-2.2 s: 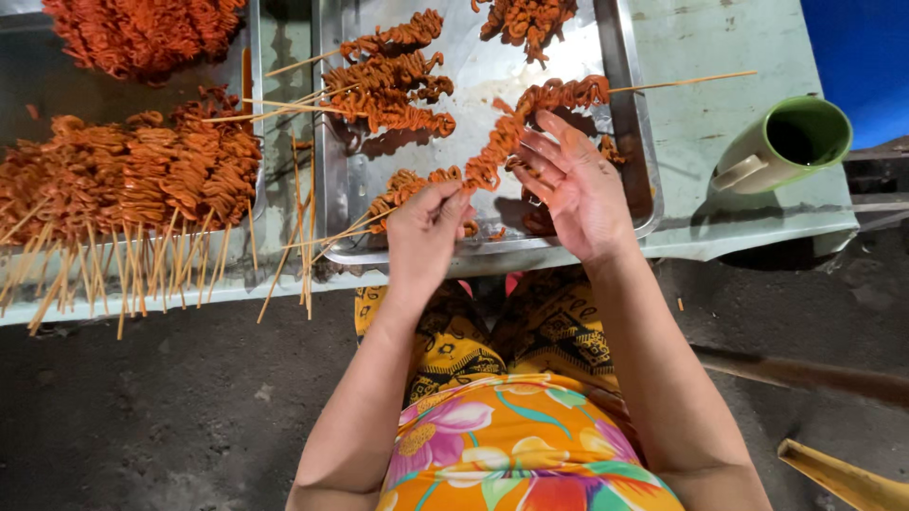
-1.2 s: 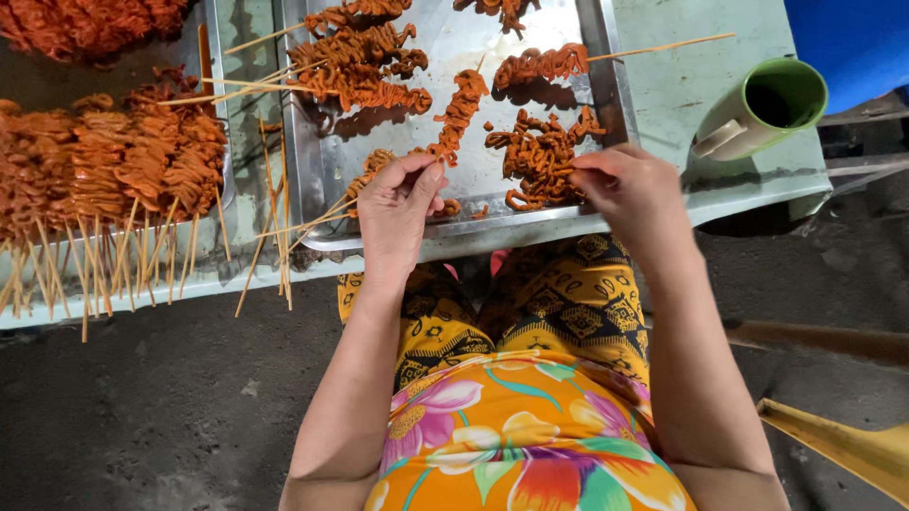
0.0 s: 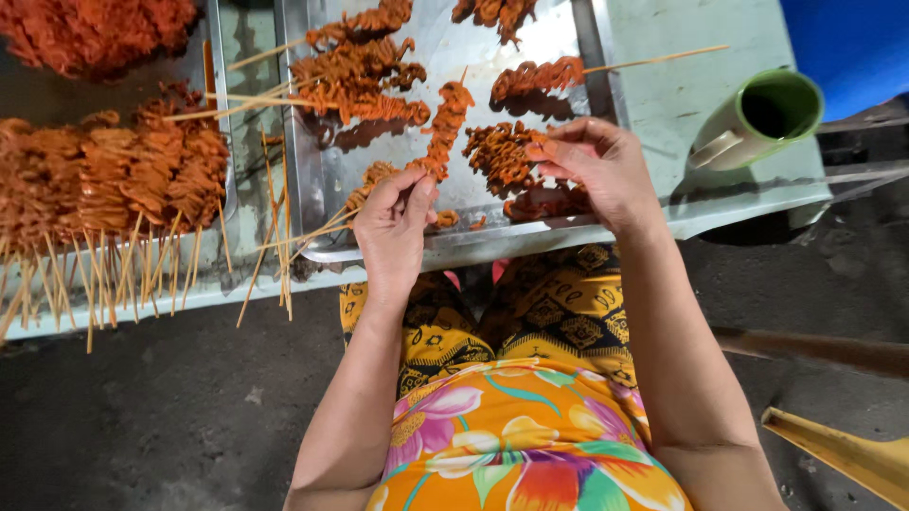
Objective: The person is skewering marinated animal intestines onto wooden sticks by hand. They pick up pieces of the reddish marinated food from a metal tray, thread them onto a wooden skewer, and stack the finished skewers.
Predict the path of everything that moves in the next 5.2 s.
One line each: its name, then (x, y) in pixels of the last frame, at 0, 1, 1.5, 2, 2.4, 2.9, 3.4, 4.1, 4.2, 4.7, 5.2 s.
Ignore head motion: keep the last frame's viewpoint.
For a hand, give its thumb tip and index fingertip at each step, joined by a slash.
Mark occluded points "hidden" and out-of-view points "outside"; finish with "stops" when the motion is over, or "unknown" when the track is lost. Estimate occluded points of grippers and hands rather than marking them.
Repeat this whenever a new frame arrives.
wooden skewer of marinated intestines: (445, 131) (452, 133) (453, 130) (468, 136) (470, 142) (470, 138) (467, 142) (472, 146) (476, 145) (494, 154) (500, 164)
thin strand of marinated intestine: (538, 146) (514, 178) (529, 157) (536, 151) (520, 163) (515, 165) (552, 159) (530, 146) (532, 148) (557, 142) (554, 147)
left hand: (428, 185)/(426, 172) (434, 184)/(432, 172) (433, 184)/(431, 172) (442, 189)/(439, 177) (443, 187)/(437, 177) (441, 186)/(437, 177) (439, 189)/(435, 179) (443, 190)/(438, 180) (444, 191)/(438, 181) (457, 200)/(453, 187) (465, 203)/(462, 191)
right hand: (547, 146)/(548, 137) (517, 165)/(515, 152) (536, 160)/(534, 141) (542, 146)/(540, 132) (520, 165)/(530, 151) (519, 161)/(517, 147) (554, 133)/(544, 115) (544, 147)/(541, 139) (545, 151)/(542, 144) (561, 128)/(561, 114) (563, 121)/(555, 113)

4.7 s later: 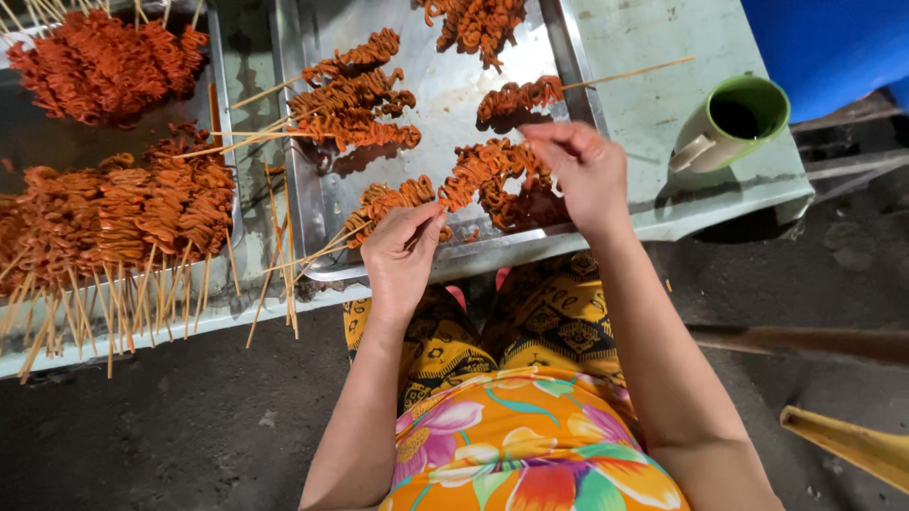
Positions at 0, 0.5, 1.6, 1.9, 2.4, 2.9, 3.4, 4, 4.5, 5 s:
thin strand of marinated intestine: (534, 159) (532, 164) (528, 173) (530, 175) (516, 164) (516, 168) (518, 168) (505, 165) stops
right hand: (537, 146)/(536, 133) (538, 139)/(530, 132) (531, 146)/(524, 140) (529, 148)/(524, 140) (523, 152)/(516, 140) (528, 148)/(522, 142) (523, 152)/(517, 149) (512, 159)/(509, 151) (525, 146)/(525, 140) (530, 150)/(524, 145)

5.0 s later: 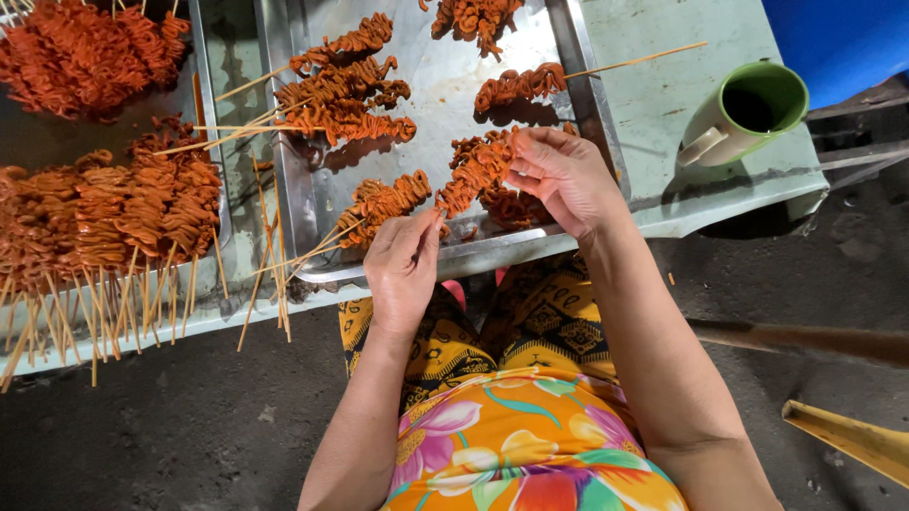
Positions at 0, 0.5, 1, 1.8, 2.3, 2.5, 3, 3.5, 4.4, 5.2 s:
wooden skewer of marinated intestines: (474, 176) (472, 179) (473, 184) (476, 176) (475, 175) (473, 176) (472, 180) (474, 179) (316, 212) (59, 246)
left hand: (438, 221)/(433, 213) (437, 223)/(433, 213) (438, 222)/(433, 211) (438, 221)/(434, 212) (437, 220)/(432, 212) (436, 220)/(431, 212) (435, 222)/(430, 212) (438, 220)/(433, 211) (290, 259)/(282, 247) (89, 299)/(76, 285)
right hand: (529, 139)/(523, 134) (525, 145)/(518, 139) (519, 151)/(512, 146) (524, 145)/(514, 133) (525, 143)/(522, 133) (523, 144)/(520, 136) (520, 147)/(512, 142) (518, 148)/(514, 139) (511, 154)/(503, 148) (511, 158)/(505, 151)

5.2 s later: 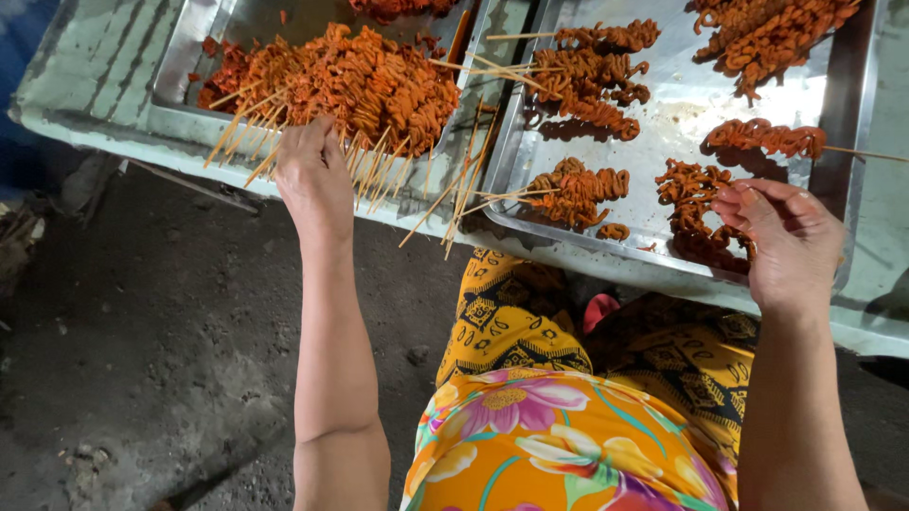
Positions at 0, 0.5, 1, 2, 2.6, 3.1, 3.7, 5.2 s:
wooden skewer of marinated intestines: (341, 82) (369, 71) hidden hidden hidden hidden hidden hidden
wooden skewer of thick orange intestines: (589, 187) (589, 187) (589, 182) (736, 187) (695, 201) (692, 201) (663, 155) (680, 192)
thick strand of orange intestine: hidden hidden hidden hidden hidden hidden (739, 206) (763, 214)
left hand: (329, 136)/(327, 120) (483, 176)/(491, 164) (536, 185)/(537, 183) (649, 208)/(655, 200) (636, 210)/(638, 203) (644, 219)/(652, 210) (622, 188)/(623, 183) (637, 211)/(636, 204)
right hand: (748, 193)/(742, 184) (751, 193)/(745, 184) (742, 194)/(738, 185) (707, 193)/(724, 163) (777, 183)/(748, 170) (772, 182)/(745, 170) (745, 214)/(749, 203) (792, 194)/(784, 178)

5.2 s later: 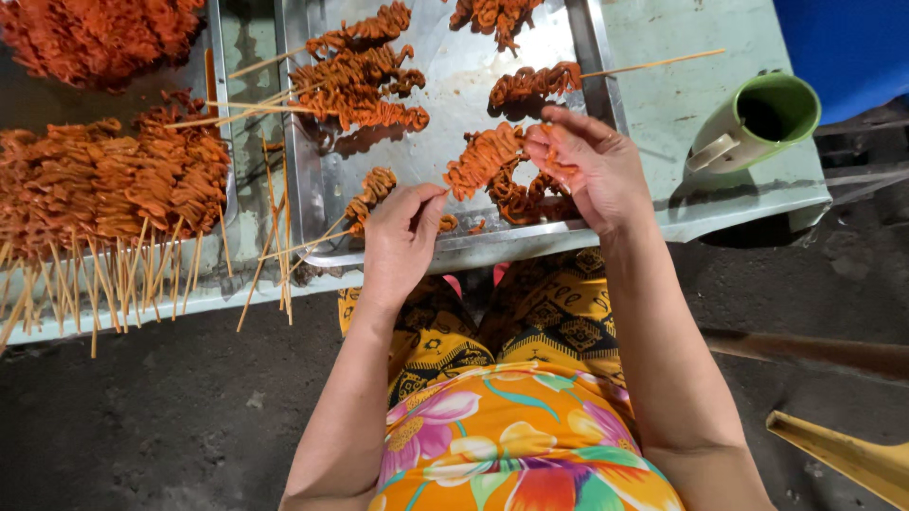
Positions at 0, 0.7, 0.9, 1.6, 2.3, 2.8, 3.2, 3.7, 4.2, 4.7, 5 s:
thick strand of orange intestine: (551, 153) (543, 152) (540, 146) (532, 134) (524, 131) (522, 132) (517, 134) (523, 143) (530, 129) stops
right hand: (561, 128)/(553, 115) (549, 130)/(543, 121) (550, 126)/(546, 115) (548, 123)/(543, 111) (543, 121)/(537, 107) (540, 123)/(536, 112) (531, 124)/(527, 115) (540, 120)/(539, 122) (549, 125)/(543, 109) stops

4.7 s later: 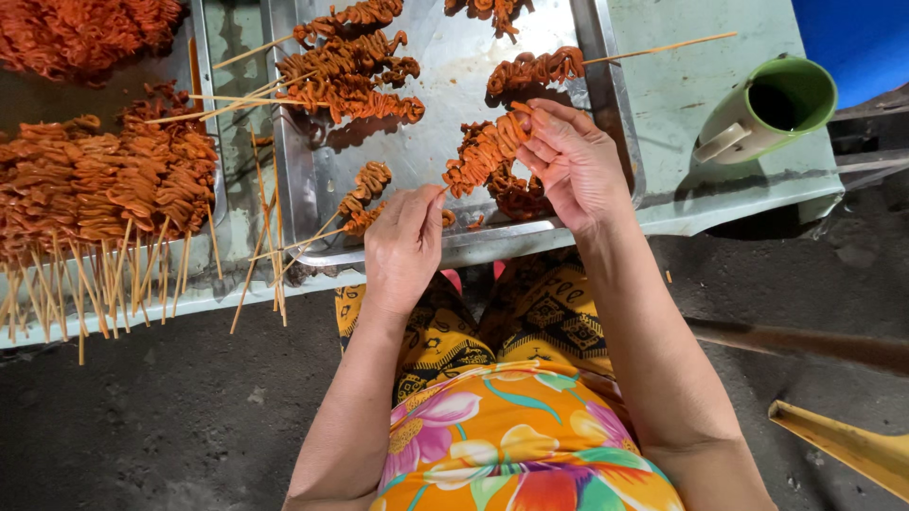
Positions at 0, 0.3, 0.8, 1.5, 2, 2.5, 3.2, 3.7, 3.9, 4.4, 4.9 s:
wooden skewer of thick orange intestines: (484, 153) (484, 153) (482, 154) (482, 155) (477, 153) (481, 156) (461, 144) (437, 133) (438, 137) (435, 137) (450, 149)
left hand: (439, 194)/(434, 189) (437, 193)/(432, 188) (438, 195)/(434, 188) (436, 195)/(433, 188) (435, 193)/(431, 188) (440, 195)/(437, 188) (420, 195)/(415, 187) (405, 190)/(400, 184) (406, 193)/(401, 187) (405, 196)/(401, 189) (413, 199)/(408, 194)
right hand: (543, 118)/(539, 102) (542, 123)/(537, 106) (537, 126)/(534, 108) (537, 125)/(533, 107) (532, 127)/(534, 109) (530, 130)/(524, 119) (565, 112)/(566, 96) (528, 164)/(520, 158) (529, 153)/(524, 145) (525, 148)/(530, 138) (551, 137)/(545, 123)

